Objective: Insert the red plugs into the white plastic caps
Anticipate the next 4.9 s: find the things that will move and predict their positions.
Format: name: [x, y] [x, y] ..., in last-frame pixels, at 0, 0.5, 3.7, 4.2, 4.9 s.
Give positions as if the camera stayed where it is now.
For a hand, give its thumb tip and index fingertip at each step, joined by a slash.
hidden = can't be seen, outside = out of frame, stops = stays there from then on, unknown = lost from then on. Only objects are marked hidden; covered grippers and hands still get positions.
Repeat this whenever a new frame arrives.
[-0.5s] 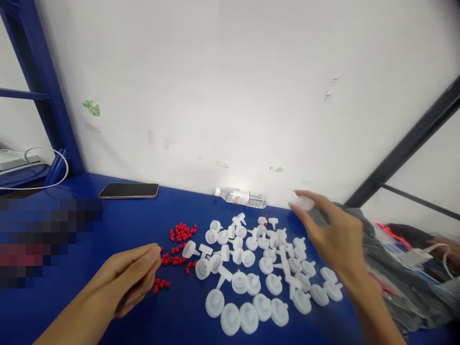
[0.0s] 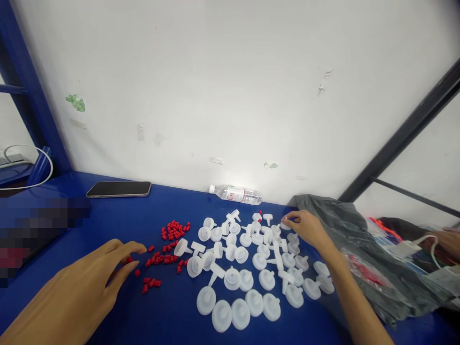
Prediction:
white plastic cap: hidden hidden [253, 222] [257, 222] [262, 221]
left hand: [134, 260]/[144, 252] [141, 261]/[150, 265] [156, 266]/[157, 260] unknown
right hand: [284, 218]/[285, 221] [261, 222]/[257, 222] [254, 228]/[245, 222] unknown

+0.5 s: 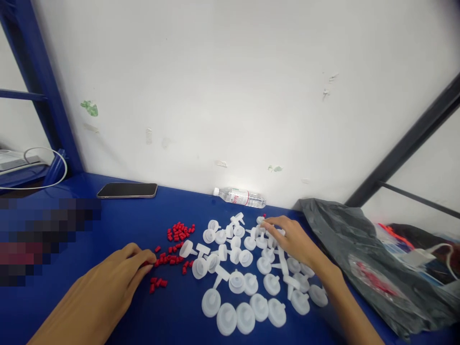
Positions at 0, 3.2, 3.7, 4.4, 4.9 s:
left hand: [149, 260]/[157, 265] [164, 265]/[164, 260] unknown
right hand: [266, 226]/[261, 225] [260, 232]/[251, 226] unknown

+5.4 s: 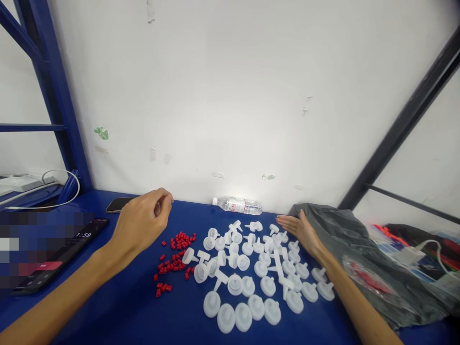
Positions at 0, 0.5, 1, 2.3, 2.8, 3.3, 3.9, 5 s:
left hand: [169, 201]/[169, 206] [169, 208]/[163, 218] [170, 211]/[162, 222] [174, 214]/[166, 226] stops
right hand: [302, 209]/[280, 217] [302, 206]/[283, 208] [285, 217]/[285, 215] [279, 229]/[280, 227] stops

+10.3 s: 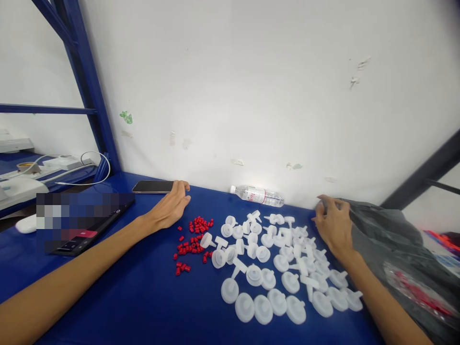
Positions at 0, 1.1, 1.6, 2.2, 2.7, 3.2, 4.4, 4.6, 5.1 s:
white plastic cap: hidden [292, 221] [299, 208] [315, 202] [317, 202] [318, 202] [309, 202] [306, 196] [223, 214]
small red plug: hidden hidden hidden hidden hidden [185, 221] [199, 205] [203, 202] [214, 215]
left hand: [188, 196]/[189, 193] [188, 225]/[169, 221] [181, 223]/[170, 224] [178, 219]/[175, 226] [182, 223]/[173, 228] [182, 221]/[177, 230] [198, 208]/[194, 213] [201, 205]/[204, 207] [212, 219]/[210, 218]

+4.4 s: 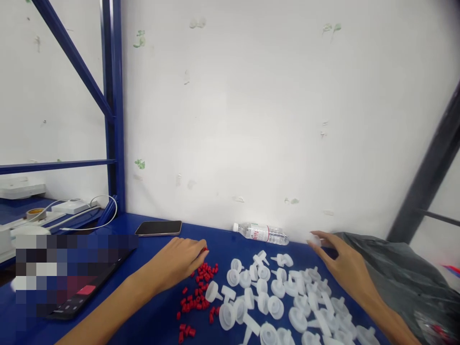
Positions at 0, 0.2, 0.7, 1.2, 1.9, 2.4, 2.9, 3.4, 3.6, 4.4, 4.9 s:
white plastic cap: [315, 240] [309, 234] [228, 258] [232, 263] [232, 272] [230, 264] [187, 245] [190, 250] stops
small red plug: [206, 248] [209, 245] [219, 259] [225, 269] [231, 288] [229, 275] hidden hidden hidden hidden [191, 241]
white plastic cap: hidden hidden hidden hidden hidden hidden hidden hidden [260, 272] [244, 271] [239, 277]
left hand: [205, 251]/[200, 257] [208, 248]/[210, 250] [220, 264]/[218, 262] [225, 275]/[224, 274] [238, 294]/[240, 261] [233, 280]/[232, 253] [197, 239]/[188, 254] [196, 235]/[191, 238] [197, 252]/[193, 259] [213, 256]/[218, 257] [227, 279]/[235, 279]
right hand: [313, 243]/[314, 235] [309, 240]/[312, 230] [233, 266]/[233, 251] [239, 268]/[232, 247] [225, 305]/[229, 253] [234, 284]/[236, 246] [250, 268]/[246, 270] [247, 275]/[244, 280] [248, 267]/[243, 264] [239, 273]/[241, 256] [232, 288]/[234, 266]

